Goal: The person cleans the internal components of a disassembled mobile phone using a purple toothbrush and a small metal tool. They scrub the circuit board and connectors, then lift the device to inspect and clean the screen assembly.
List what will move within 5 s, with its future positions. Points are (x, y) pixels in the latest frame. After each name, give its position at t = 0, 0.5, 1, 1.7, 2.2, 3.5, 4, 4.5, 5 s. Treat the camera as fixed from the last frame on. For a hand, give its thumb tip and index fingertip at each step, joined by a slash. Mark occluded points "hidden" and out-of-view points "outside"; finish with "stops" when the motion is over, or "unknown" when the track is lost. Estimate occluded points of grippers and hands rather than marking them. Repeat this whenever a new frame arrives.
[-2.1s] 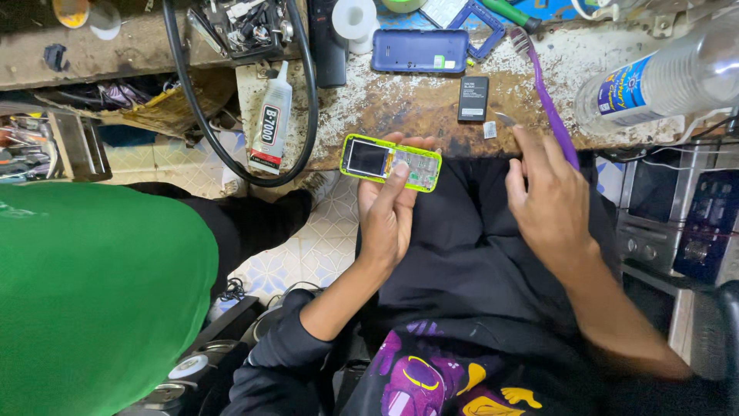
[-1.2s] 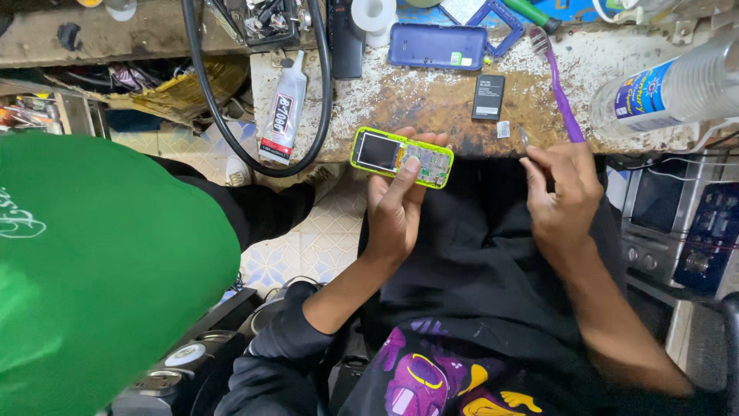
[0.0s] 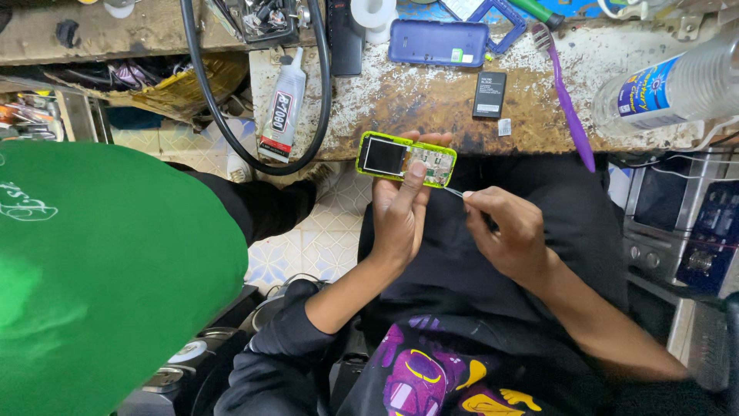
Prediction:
lime-green disassembled mobile phone: (406, 159) (409, 162) (412, 166) (415, 165) (416, 160) (415, 160) (416, 159) (419, 159) (424, 160)
small metal blade tool: (457, 194) (457, 195) (462, 202) (473, 185) (521, 109) (519, 116) stops
left hand: (424, 164)/(418, 138) (427, 165)/(421, 141) (428, 168)/(423, 145) (428, 170)/(426, 145) (445, 183)/(426, 139) (450, 184)/(428, 140) (449, 184)/(430, 139) (457, 189)/(432, 143) (457, 188)/(432, 146)
right hand: (466, 200)/(459, 196) (461, 195)/(462, 200) (469, 199)/(467, 205) (479, 187)/(482, 194) (530, 114)/(526, 107) (453, 177)/(451, 180) (461, 174)/(457, 173) (462, 171)/(458, 177) (464, 176)/(463, 174)

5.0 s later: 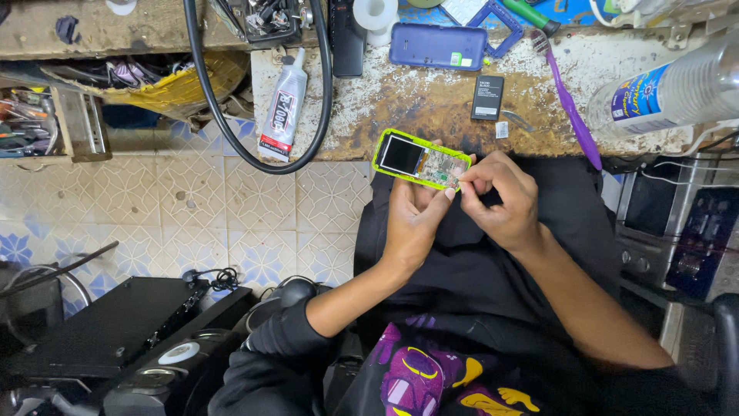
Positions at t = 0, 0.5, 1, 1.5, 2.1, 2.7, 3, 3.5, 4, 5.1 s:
left hand: (455, 188)/(431, 147) (457, 188)/(434, 146) (457, 188)/(435, 144) (457, 187)/(436, 144) (456, 191)/(440, 148) (455, 189)/(438, 147) (455, 186)/(437, 143) (454, 187)/(433, 142) (441, 183)/(442, 140) (444, 186)/(449, 148)

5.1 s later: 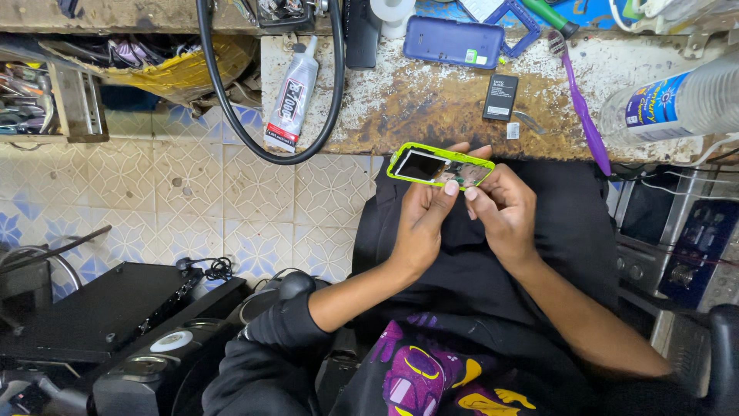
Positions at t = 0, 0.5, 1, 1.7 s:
right hand: (467, 186)/(466, 188) (468, 187)/(460, 185) (463, 186)/(455, 191) (461, 189)/(460, 204)

